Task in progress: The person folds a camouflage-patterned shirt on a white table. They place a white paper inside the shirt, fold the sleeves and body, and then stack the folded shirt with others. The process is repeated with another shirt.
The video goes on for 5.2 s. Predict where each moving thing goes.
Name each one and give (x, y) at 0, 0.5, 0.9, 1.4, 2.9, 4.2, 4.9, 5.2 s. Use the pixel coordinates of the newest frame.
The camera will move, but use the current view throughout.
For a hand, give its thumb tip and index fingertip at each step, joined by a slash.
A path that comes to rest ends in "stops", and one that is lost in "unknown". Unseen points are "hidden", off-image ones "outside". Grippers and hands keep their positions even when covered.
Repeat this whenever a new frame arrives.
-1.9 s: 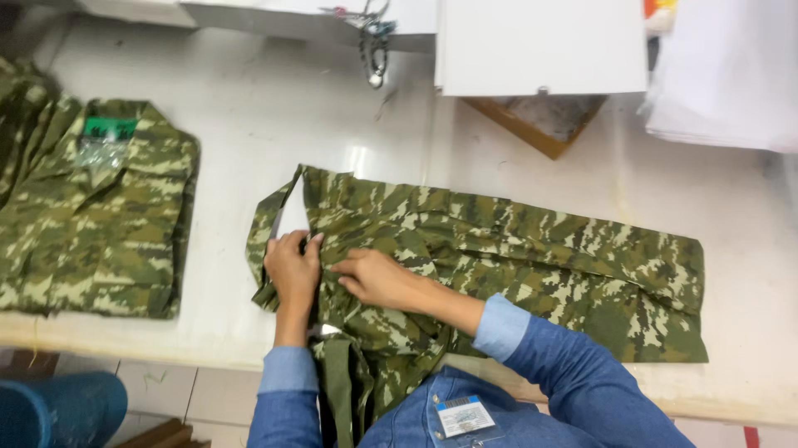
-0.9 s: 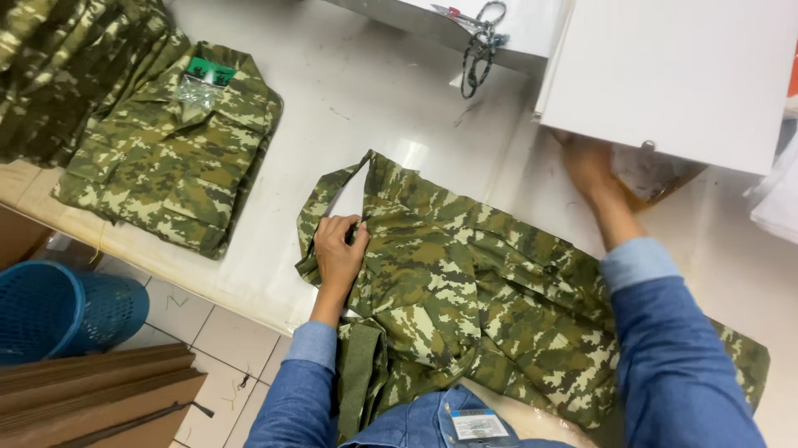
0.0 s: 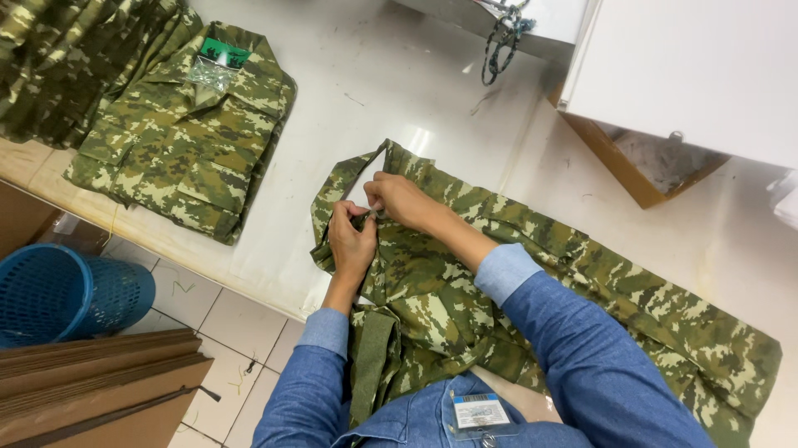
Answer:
camouflage shirt: (511, 292) (529, 309) (537, 310) (545, 309) (516, 301) (512, 302) (533, 304) (525, 300)
left hand: (374, 224)/(358, 221) (390, 223)/(415, 211) (412, 268)/(415, 258) (415, 248)/(408, 255) (552, 383)/(573, 322) (540, 338)/(549, 332) (600, 378)/(636, 378) (617, 358)/(630, 336)
right hand: (378, 212)/(377, 215) (374, 379)/(368, 354) (621, 327)/(634, 285) outside (666, 381)/(679, 384) (729, 401)/(705, 380) (705, 375)/(755, 369) (719, 362)/(708, 341)

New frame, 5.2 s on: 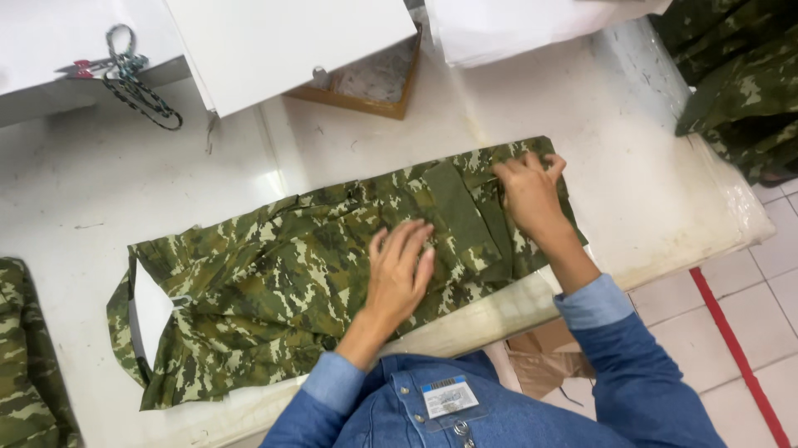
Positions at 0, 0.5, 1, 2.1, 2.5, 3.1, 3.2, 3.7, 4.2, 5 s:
camouflage shirt: (349, 271) (349, 268) (383, 263) (328, 301) (323, 293) (322, 288) (323, 289) (323, 285) (326, 293) (217, 271)
left hand: (431, 261)/(432, 234) (401, 214)/(414, 190) (402, 280)/(392, 244) (233, 362)/(256, 364) (225, 260)/(241, 264) (195, 248)/(210, 264) (207, 246)/(213, 253) (218, 246)/(210, 250) (246, 273)/(237, 240) (326, 281)/(289, 247)
right hand: (516, 192)/(499, 183) (520, 235)/(516, 221) (537, 238)/(544, 201) (390, 236)/(408, 253) (319, 223)/(333, 223) (326, 198)/(330, 194) (325, 193)/(331, 190) (312, 193)/(322, 187) (322, 227)/(301, 199) (318, 409)/(308, 389)

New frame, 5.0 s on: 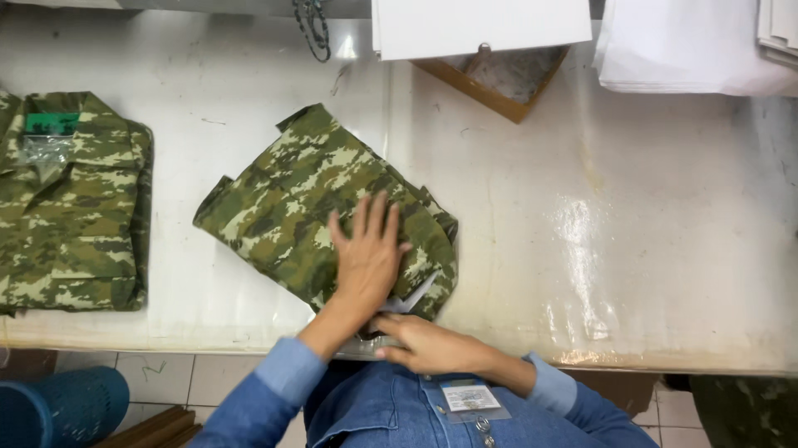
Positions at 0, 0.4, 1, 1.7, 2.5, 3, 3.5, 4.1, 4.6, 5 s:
camouflage shirt: (330, 209) (323, 227) (321, 230) (338, 222) (317, 205) (320, 206) (315, 204) (311, 205) (307, 202) (316, 202)
left hand: (414, 253)/(394, 210) (329, 311)/(336, 297) (328, 309)/(334, 306) (317, 326)/(328, 330) (412, 270)/(391, 228) (414, 265)/(413, 245) (415, 260)/(410, 246) (407, 257)/(407, 247) (409, 259)/(407, 251) (317, 293)/(271, 292)
right hand: (378, 363)/(370, 342) (395, 307)/(355, 276) (383, 244)/(392, 248) (425, 268)/(435, 265) (421, 235)/(433, 227) (528, 79)/(525, 74) (489, 111)/(485, 109) (424, 254)/(424, 252) (412, 253)/(404, 238) (537, 71)/(528, 80)

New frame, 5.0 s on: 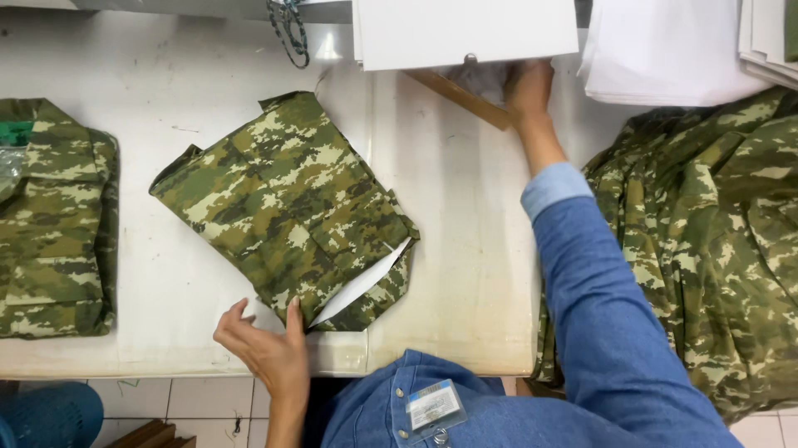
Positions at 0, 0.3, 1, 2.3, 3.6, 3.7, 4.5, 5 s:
camouflage shirt: (293, 212) (290, 208) (293, 201) (298, 211) (321, 267) (325, 273) (326, 278) (345, 269)
left hand: (295, 308)/(246, 309) (313, 309)/(292, 315) (354, 289)/(348, 287) (356, 303)/(355, 303) (248, 235)/(228, 221) (247, 271)/(220, 271) (265, 327)/(270, 337) (293, 312)/(289, 306)
right hand: (523, 72)/(513, 82) (511, 77)/(523, 53) (356, 292)/(359, 291) (356, 320)/(357, 308) (353, 188)/(358, 184) (359, 193)/(367, 190) (313, 202)/(308, 198) (408, 231)/(417, 235)

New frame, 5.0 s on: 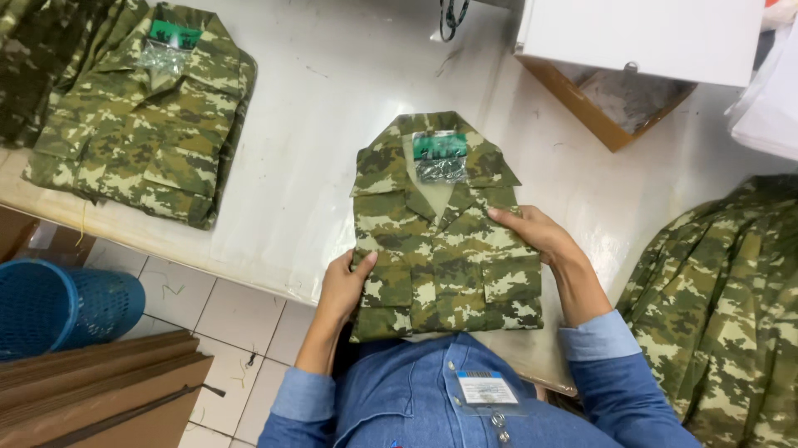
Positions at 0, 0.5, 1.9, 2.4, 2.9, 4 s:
camouflage shirt: (443, 234) (373, 157) (117, 103) (81, 87) stops
camouflage shirt: (723, 317) (723, 317) (723, 317) (723, 317) outside (515, 278)
left hand: (383, 259)/(374, 255) (182, 180)/(210, 173) (172, 236)/(158, 233) (189, 227)/(167, 223) (432, 209)/(434, 199) (354, 236)/(336, 237)
right hand: (498, 220)/(500, 229) (426, 186)/(424, 162) (86, 97)/(127, 73) (301, 184)/(288, 182) (759, 259)/outside (465, 71)/(462, 70)

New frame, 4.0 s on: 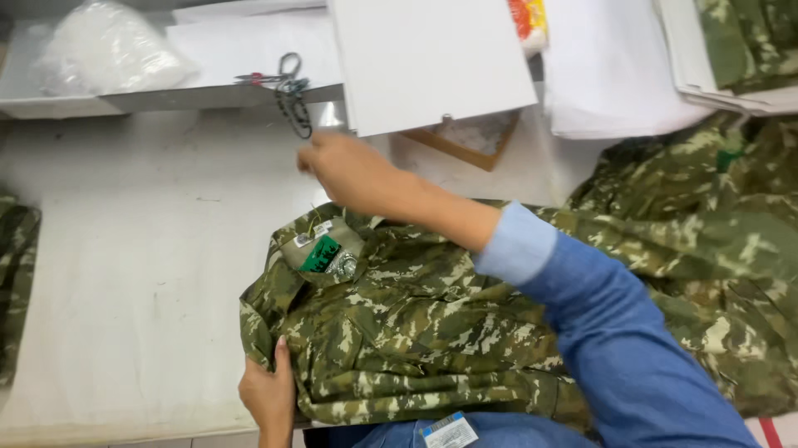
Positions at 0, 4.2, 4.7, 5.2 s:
camouflage shirt: (461, 317) (389, 247) (409, 255) (424, 260)
left hand: (282, 349)/(267, 356) (171, 274)/(188, 246) unknown
right hand: (308, 184)/(308, 182) (527, 296)/(517, 286) unknown

